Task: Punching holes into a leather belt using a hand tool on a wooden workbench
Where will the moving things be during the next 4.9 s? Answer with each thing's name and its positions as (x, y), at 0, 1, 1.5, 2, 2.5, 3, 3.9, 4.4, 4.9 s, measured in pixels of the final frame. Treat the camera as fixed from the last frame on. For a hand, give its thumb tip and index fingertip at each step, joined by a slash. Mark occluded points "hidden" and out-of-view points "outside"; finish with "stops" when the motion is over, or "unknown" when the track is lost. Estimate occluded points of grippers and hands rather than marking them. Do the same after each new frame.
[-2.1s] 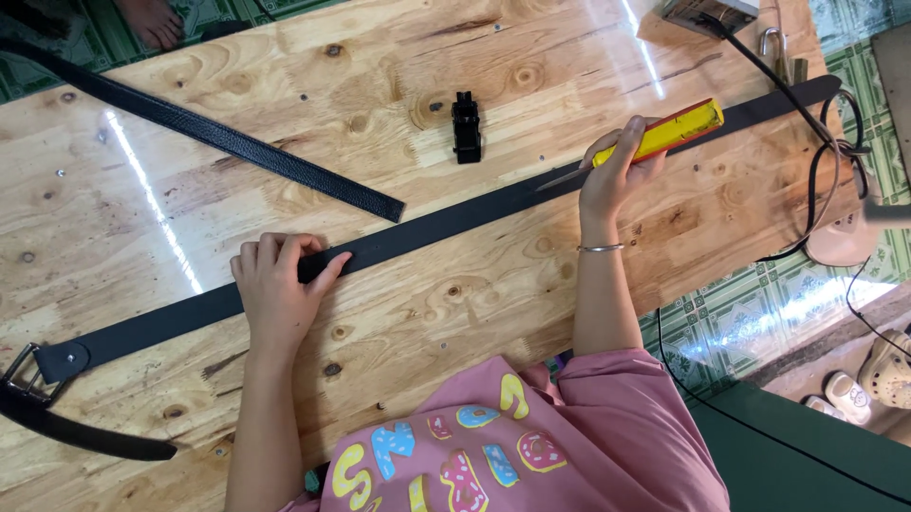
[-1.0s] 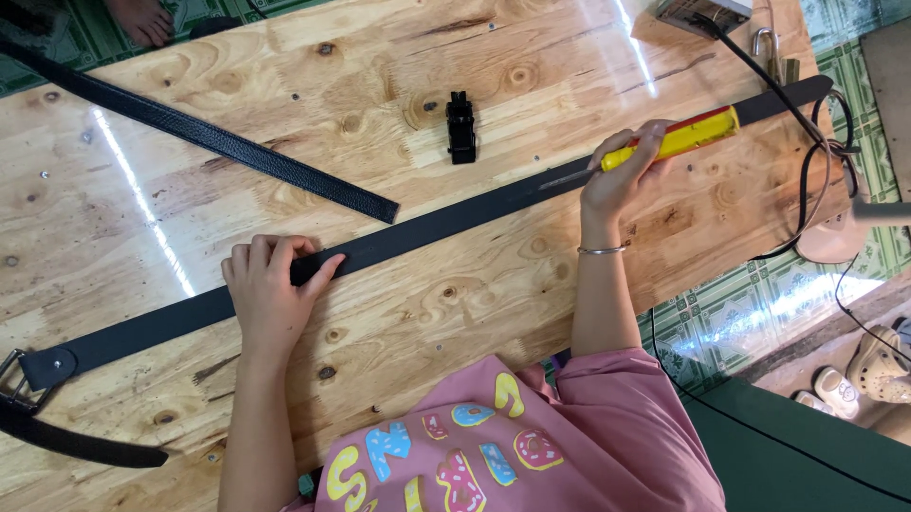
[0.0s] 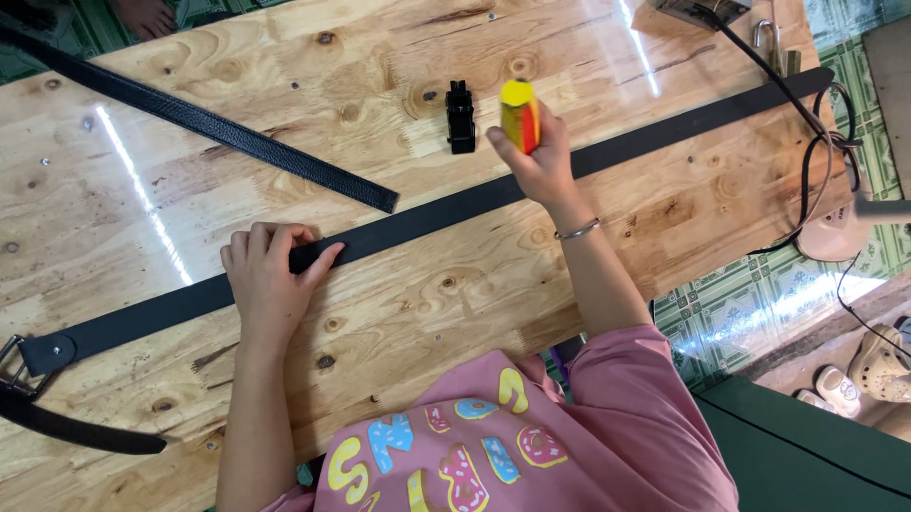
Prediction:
yellow and red screwdriver: (522, 125) (493, 128) (487, 128) (474, 130) (551, 125) (647, 128) (619, 144) (601, 138) (834, 106)
left hand: (338, 246)/(306, 242) (338, 245)/(305, 239) (337, 246)/(307, 240) (338, 247)/(306, 241) (339, 248)/(307, 242) (338, 249)/(306, 246) (339, 248)/(307, 244) (353, 258)/(308, 240) (344, 273)/(307, 251)
right hand: (496, 136)/(505, 120) (463, 138)/(478, 121) (458, 139)/(477, 127) (448, 142)/(461, 126) (512, 132)/(527, 125) (640, 118)/(625, 122) (604, 131)/(595, 137) (563, 130)/(569, 131) (815, 85)/(894, 97)

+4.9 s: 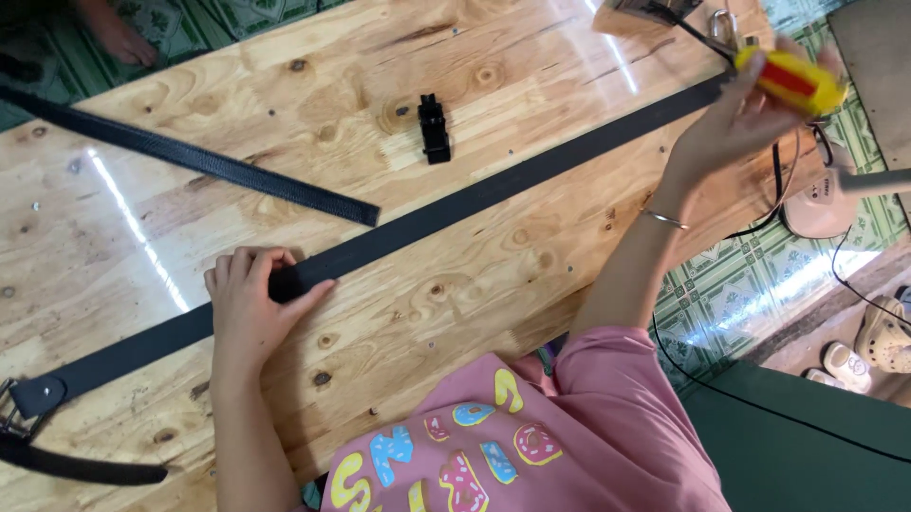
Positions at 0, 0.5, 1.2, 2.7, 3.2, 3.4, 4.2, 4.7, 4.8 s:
yellow and red screwdriver: (777, 77) (750, 126) (722, 103) (767, 81) (774, 80) (768, 69) (777, 95) (772, 65) (774, 62)
left hand: (327, 285)/(289, 267) (317, 266)/(289, 263) (317, 262)/(291, 258) (306, 260)/(289, 261) stops
right hand: (758, 59)/(830, 62) (760, 121)/(809, 119) (720, 99)/(733, 78) (736, 70)/(768, 76) (740, 79)/(778, 76) (732, 71)/(750, 86) (747, 102)/(784, 99) (738, 71)/(769, 69) (738, 74)/(767, 67)

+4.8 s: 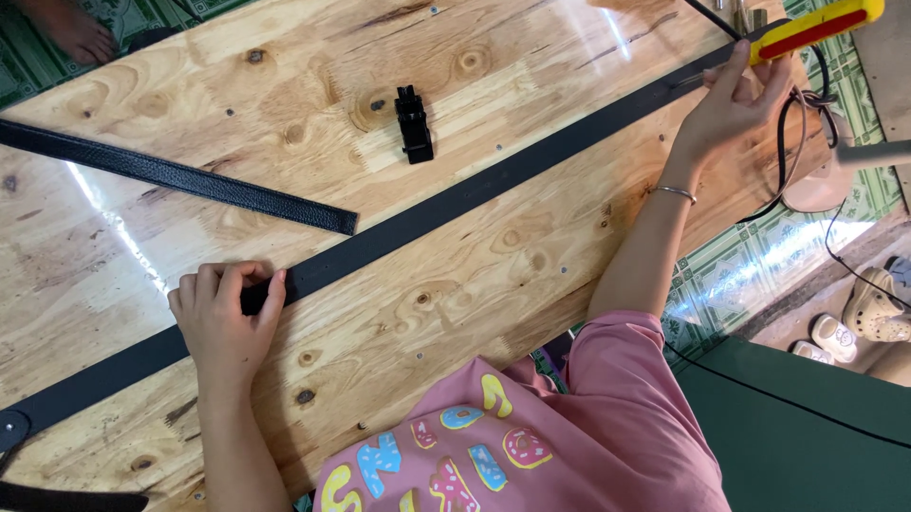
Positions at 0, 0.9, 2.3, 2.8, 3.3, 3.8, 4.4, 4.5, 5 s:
yellow and red screwdriver: (787, 38) (783, 59) (761, 51) (761, 52) (755, 69) (755, 66) (753, 67) (752, 63) (754, 49)
right hand: (747, 52)/(779, 44) (747, 81)/(783, 71) (729, 73)/(766, 53) (732, 71)/(770, 53) (719, 59)/(749, 52) (724, 67)/(775, 66) (714, 60)/(766, 61) (709, 57)/(780, 65) (718, 62)/(745, 47)

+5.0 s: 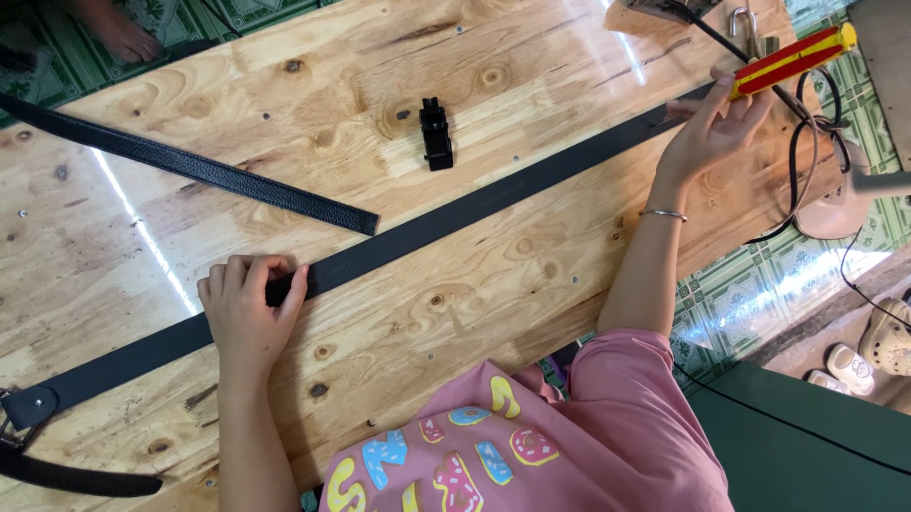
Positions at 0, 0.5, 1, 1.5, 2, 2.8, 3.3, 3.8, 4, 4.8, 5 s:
yellow and red screwdriver: (766, 73) (756, 67) (746, 63) (766, 90) (759, 74) (603, 110) (586, 118) (565, 153) (567, 151) (546, 154) (553, 168)
right hand: (731, 84)/(758, 71) (721, 81)/(747, 75) (710, 76)/(734, 68) (730, 96)/(791, 99) (724, 75)/(746, 78) (595, 93)/(590, 85) (567, 106)/(567, 101) (575, 134)/(619, 124) (615, 108)/(633, 128) (573, 132)/(580, 120) (570, 142)/(596, 134)

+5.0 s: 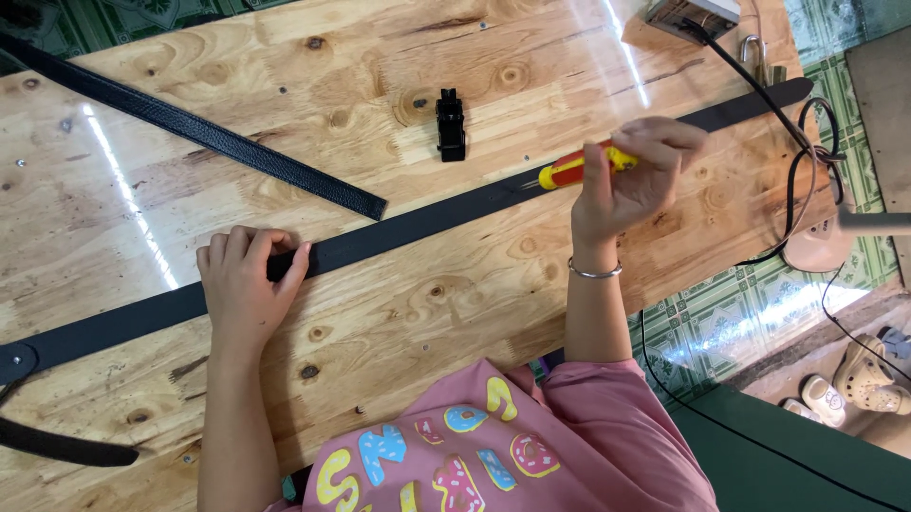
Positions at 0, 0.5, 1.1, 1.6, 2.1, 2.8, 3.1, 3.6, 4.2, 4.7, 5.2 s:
yellow and red screwdriver: (575, 168) (584, 166) (581, 165) (599, 178) (617, 182) (598, 166) (581, 153) (601, 147) (604, 141) (597, 147) (576, 157)
right hand: (595, 143)/(619, 138) (608, 128)/(633, 116) (598, 126)/(632, 134) (628, 162)/(660, 149) (675, 180)/(673, 171) (660, 151)/(642, 147) (621, 120)/(580, 110) (654, 98)/(669, 112) (640, 108)/(673, 106) (613, 124)/(666, 109) (590, 145)/(635, 125)

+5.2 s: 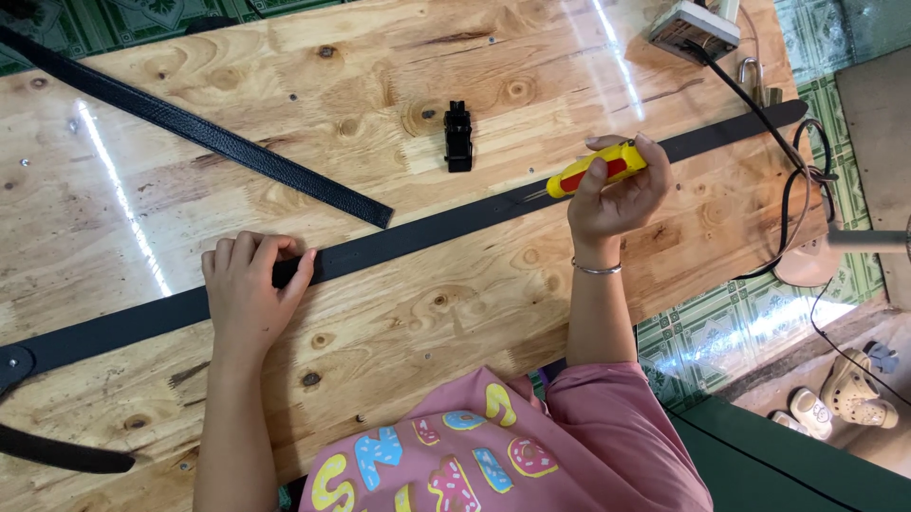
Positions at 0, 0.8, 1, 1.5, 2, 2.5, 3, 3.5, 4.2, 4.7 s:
yellow and red screwdriver: (584, 174) (580, 186) (574, 184) (560, 197) (538, 192) (612, 179) (564, 183) (566, 167) (624, 152) (640, 148)
right hand: (598, 162)/(642, 144) (647, 195)/(644, 160) (636, 196)/(630, 158) (606, 195)/(611, 182) (580, 169)/(547, 166) (708, 159)/(668, 155) (571, 164)/(571, 166) (560, 139)/(605, 126) (677, 126)/(666, 107) (697, 125)/(684, 108)

